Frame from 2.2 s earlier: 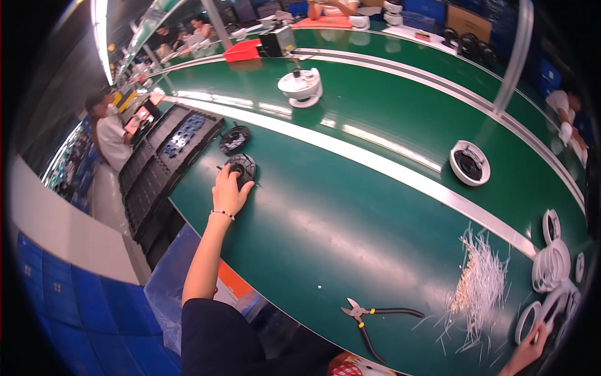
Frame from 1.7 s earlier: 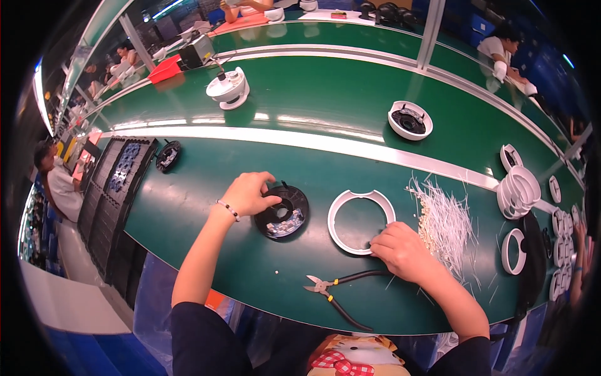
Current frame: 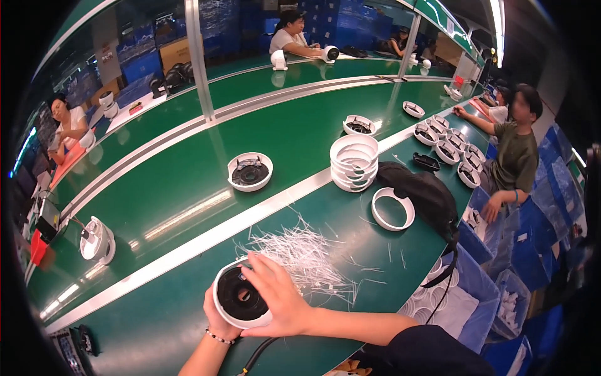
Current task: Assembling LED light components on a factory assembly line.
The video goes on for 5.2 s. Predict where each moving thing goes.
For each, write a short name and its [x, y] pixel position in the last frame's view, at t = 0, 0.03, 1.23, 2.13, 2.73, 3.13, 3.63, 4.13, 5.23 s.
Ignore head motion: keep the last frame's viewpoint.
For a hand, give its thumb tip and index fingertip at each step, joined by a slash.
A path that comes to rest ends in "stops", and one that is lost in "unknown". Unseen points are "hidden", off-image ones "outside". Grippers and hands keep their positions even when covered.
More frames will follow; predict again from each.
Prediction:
black round insert with circuit board: [242, 294] [242, 295] [227, 297] [229, 297] [232, 307] [236, 308] [235, 312] [225, 308] [229, 311]
white plastic ring housing: [244, 295] [242, 296] [230, 298] [232, 298] [234, 308] [239, 309] [236, 313] [227, 310] [231, 312]
left hand: [212, 281]/[237, 267] [211, 282]/[237, 268] [200, 278]/[242, 271] [218, 280]/[242, 270] [222, 280]/[245, 275] [227, 280]/[250, 276] [211, 274]/[257, 273] [224, 292]/[244, 280] [224, 285]/[257, 284]
right hand: [244, 329]/[246, 265] [244, 330]/[245, 268] [252, 332]/[246, 266] [258, 333]/[246, 264] [265, 337]/[237, 273] [274, 336]/[235, 283] [274, 337]/[236, 281] [255, 335]/[238, 278] [269, 315]/[257, 302]

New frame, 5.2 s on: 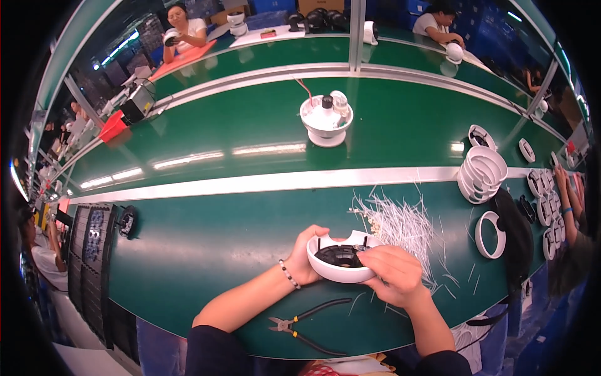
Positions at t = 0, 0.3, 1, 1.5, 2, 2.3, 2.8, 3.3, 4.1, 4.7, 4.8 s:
black round insert with circuit board: [342, 257] [346, 259] [274, 138] [329, 127] stops
white plastic ring housing: [344, 258] [348, 261] [274, 138] [329, 125] stops
black round insert with circuit board: [128, 221] [128, 221] [128, 221] [128, 221] [128, 221] [128, 221] [128, 221] [128, 221] [128, 221] [128, 221] [122, 232]
white dome base with lens and wires: [326, 119] [326, 119] [326, 119] [326, 119] [389, 116] [344, 157] [363, 195] [363, 197] [268, 110] [265, 119] [265, 119]
black and yellow cutting pliers: [298, 326] [298, 326] [298, 326] [298, 326] [328, 306] [377, 264] [392, 237] [395, 238] [367, 298] [318, 309] [294, 321]
left hand: [325, 226]/[353, 240] [325, 233]/[341, 245] [248, 145]/[246, 143] [381, 129]/[377, 145] [367, 138]/[359, 120] [315, 186]/[315, 144] [325, 220]/[341, 171] [328, 222]/[345, 172] [264, 131]/[258, 115] [152, 182]/[140, 179] [142, 204]/[131, 203]
right hand: [361, 276]/[364, 258] [367, 279]/[367, 261] [318, 346]/[304, 311] [330, 340]/[312, 319] [351, 314]/[340, 297] [383, 293]/[362, 263] [405, 241]/[366, 243] [402, 245]/[379, 249] [385, 308]/[359, 309] [347, 326]/[337, 303] [337, 330]/[325, 305]

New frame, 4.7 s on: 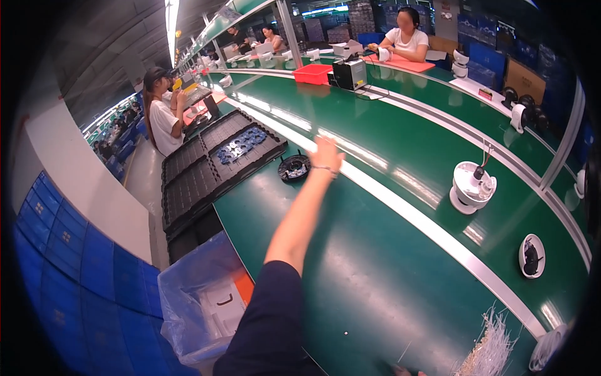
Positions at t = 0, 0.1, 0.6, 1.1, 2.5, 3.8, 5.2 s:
black round insert with circuit board: [294, 169] [286, 172] [364, 222] [424, 271] [435, 277] [476, 345] [480, 328]
white plastic ring housing: hidden hidden hidden hidden [426, 347] [467, 342] [471, 329]
black and yellow cutting pliers: [406, 372] [384, 370] stops
left hand: [344, 156]/[333, 144] [319, 164]/[307, 154] [357, 213]/[352, 181] [406, 249]/[426, 233] [425, 251]/[433, 250] [472, 297]/[477, 325] [467, 293]/[473, 315]
right hand: outside outside/[412, 373] outside/[396, 358] unknown

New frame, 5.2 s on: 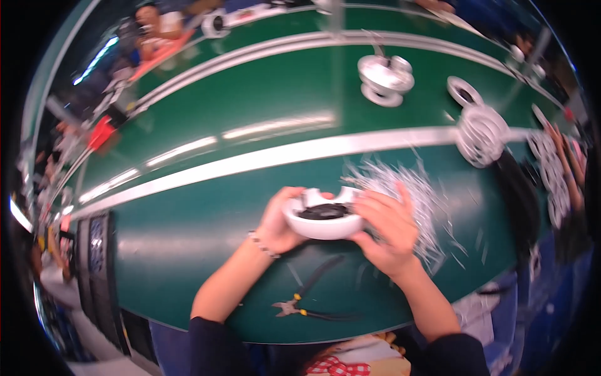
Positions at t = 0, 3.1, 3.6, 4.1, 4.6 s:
black round insert with circuit board: [324, 211] [322, 110] stops
white plastic ring housing: [325, 215] [322, 109] stops
blue circuit board panel: [97, 244] hidden [83, 240] [58, 258] [72, 249]
left hand: [301, 186]/[333, 194] [160, 126]/[164, 125] [76, 251]/[78, 251] [66, 280]/[66, 275] [78, 267]/[80, 263]
right hand: [350, 232]/[357, 207] [316, 328]/[305, 281] [331, 328]/[321, 287] [333, 313]/[314, 281] [328, 313]/[310, 281]

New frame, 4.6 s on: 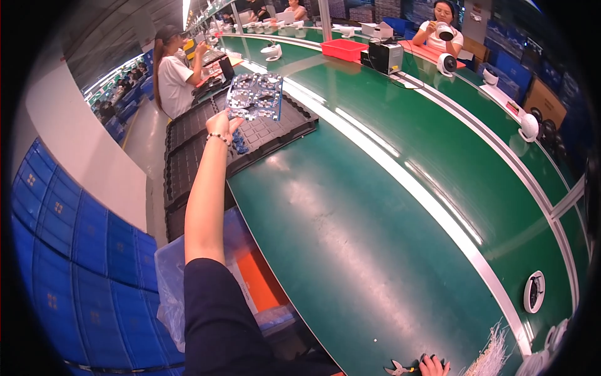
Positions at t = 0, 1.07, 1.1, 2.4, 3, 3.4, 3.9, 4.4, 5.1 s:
blue circuit board panel: [255, 97] [423, 331] [424, 336] [433, 329] [433, 329] [433, 329] [459, 334] [449, 350] [456, 351]
small curved blue circuit board: [239, 143] [239, 143] [239, 143] [239, 143] [324, 200] [422, 268] hidden hidden [470, 362]
left hand: [226, 109]/[231, 109] [389, 316]/[399, 306] [394, 318]/[404, 308] [298, 125]/[298, 119] [248, 136]/[244, 130] [415, 250]/[424, 251] [463, 341]/[469, 341] [459, 341]/[466, 338] [473, 351]/[480, 348]
right hand: outside/[423, 361] outside/[425, 370] outside/[426, 366] outside/[425, 359] outside/[422, 362] [411, 369]/[443, 354] [454, 350]/[460, 350] [463, 361]/[481, 354] [460, 370]/[482, 362]

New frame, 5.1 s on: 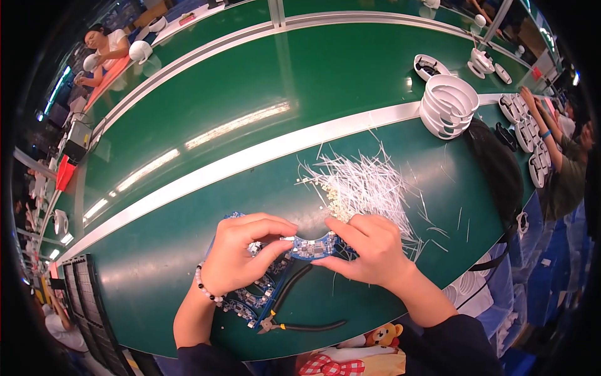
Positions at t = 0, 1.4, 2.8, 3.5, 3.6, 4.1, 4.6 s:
blue circuit board panel: [252, 282] [292, 244] [300, 251] [285, 245] [285, 245] [285, 246] [270, 269]
left hand: [289, 243]/[294, 230] [278, 230]/[284, 222] [311, 226]/[322, 214] [301, 247]/[302, 238] [300, 246]/[302, 236] [314, 236]/[318, 226] [307, 242]/[310, 236]
right hand: [321, 260]/[335, 223] [307, 260]/[321, 228] [306, 267]/[317, 237] [308, 258]/[318, 229] [308, 259]/[317, 229] [304, 263]/[316, 236] [316, 258]/[327, 224]

